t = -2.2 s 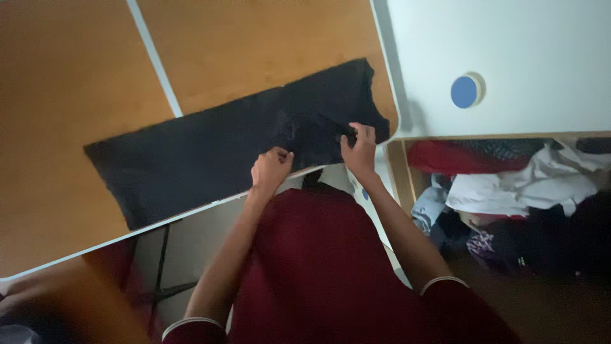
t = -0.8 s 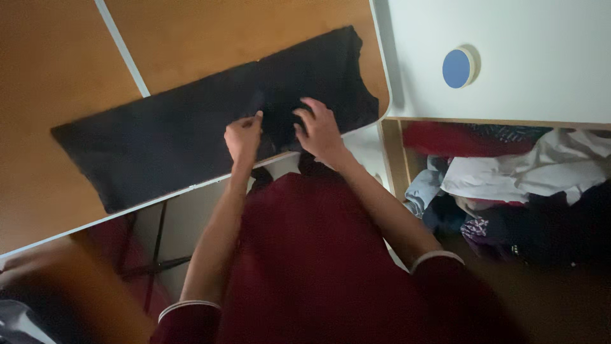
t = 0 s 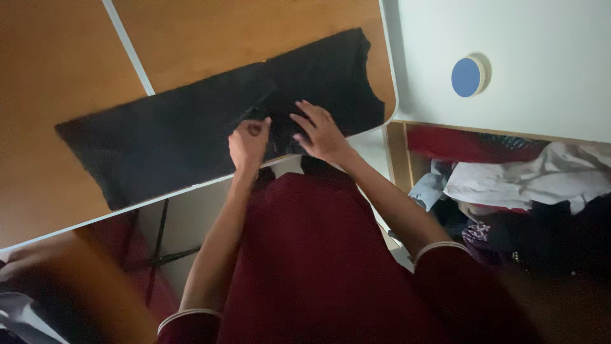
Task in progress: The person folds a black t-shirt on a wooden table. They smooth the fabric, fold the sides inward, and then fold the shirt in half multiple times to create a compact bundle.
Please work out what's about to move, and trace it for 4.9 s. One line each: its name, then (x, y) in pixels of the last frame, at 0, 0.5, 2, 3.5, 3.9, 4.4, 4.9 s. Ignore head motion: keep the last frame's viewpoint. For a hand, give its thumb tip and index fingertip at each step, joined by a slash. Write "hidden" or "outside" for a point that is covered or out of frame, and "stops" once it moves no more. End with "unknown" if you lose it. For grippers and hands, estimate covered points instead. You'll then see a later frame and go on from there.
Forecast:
left hand: (268, 120)/(259, 127) (278, 140)/(271, 140) (266, 107)/(257, 109) (271, 94)/(266, 64) (279, 90)/(271, 59) (305, 75)/(301, 49) (306, 77)/(300, 48)
right hand: (297, 136)/(295, 114) (319, 157)/(320, 141) (282, 131)/(280, 99) (284, 93)/(282, 64) (300, 74)/(311, 41) (316, 62)/(336, 25) (309, 75)/(318, 44)

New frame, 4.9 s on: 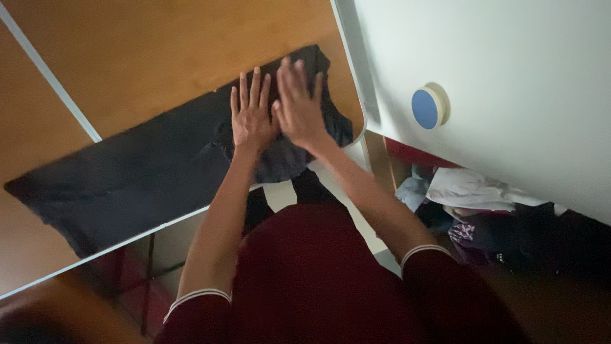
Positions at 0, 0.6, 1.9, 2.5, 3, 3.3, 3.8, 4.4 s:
black t-shirt: (189, 155) (189, 155) (199, 165) (199, 160) (199, 160) (198, 157) (195, 151) (188, 148)
left hand: (275, 104)/(267, 74) (251, 126)/(246, 109) (188, 155)/(190, 142) (158, 158)/(148, 134) (76, 186)/(26, 174) (80, 189)/(15, 176) (74, 186)/(7, 172) (61, 180)/(3, 165)
right hand: (279, 101)/(286, 69) (273, 127)/(277, 98) (225, 148)/(223, 139) (192, 148)/(175, 123) (194, 145)/(181, 119) (197, 141)/(185, 114) (196, 136)/(184, 105) (188, 131)/(179, 100)

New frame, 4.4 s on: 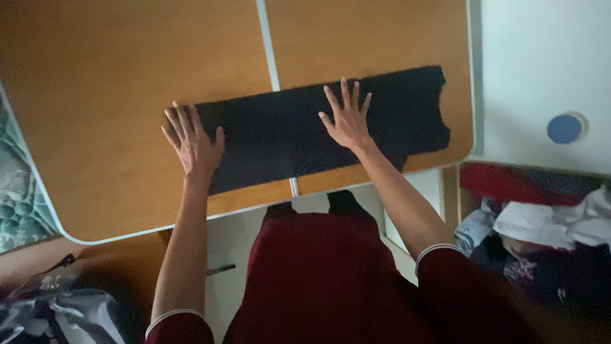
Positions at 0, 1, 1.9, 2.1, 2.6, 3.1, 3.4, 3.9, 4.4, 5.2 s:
black t-shirt: (317, 130) (298, 125) (301, 122) (304, 118) (294, 118) (296, 114) (293, 113) (291, 115) (295, 122) (297, 119)
left hand: (223, 130)/(191, 105) (342, 148)/(335, 148) (345, 144)/(349, 133) (349, 130)/(351, 122) (345, 84)/(337, 81) (345, 78)/(335, 71) (341, 106)/(329, 106) (336, 113)/(330, 113) (329, 113)/(325, 112) (360, 139)/(354, 110)
right hand: (322, 116)/(326, 89) (366, 172)/(375, 155) (384, 165)/(389, 153) (395, 150)/(399, 141) (398, 82)/(400, 82) (405, 74)/(408, 71) (409, 103)/(407, 100) (398, 110)/(397, 110) (407, 114)/(403, 114) (360, 106)/(354, 91)

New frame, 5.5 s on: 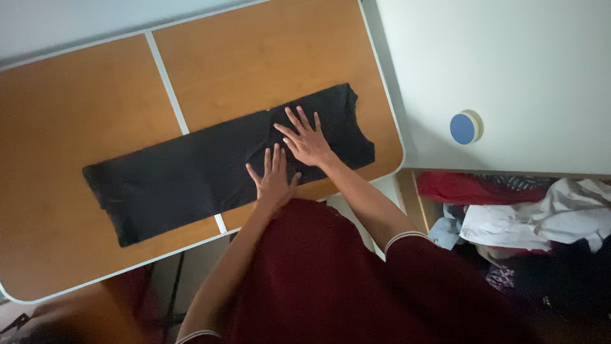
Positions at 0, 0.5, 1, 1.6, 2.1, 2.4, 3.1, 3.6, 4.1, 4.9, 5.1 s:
left hand: (299, 175)/(281, 150) (300, 181)/(279, 148) (300, 181)/(282, 148) (281, 140)/(279, 124) (282, 131)/(280, 111) (282, 132)/(278, 112) (283, 133)/(279, 114) (286, 188)/(285, 169) (289, 191)/(286, 168) (240, 191)/(239, 185) (193, 205)/(191, 200)
right hand: (286, 141)/(277, 125) (304, 135)/(311, 106) (280, 142)/(275, 130) (294, 123)/(289, 110) (297, 120)/(293, 103) (307, 110)/(317, 85) (301, 158)/(302, 142) (322, 164)/(325, 144) (324, 161)/(325, 143) (262, 177)/(262, 171) (222, 188)/(221, 185)

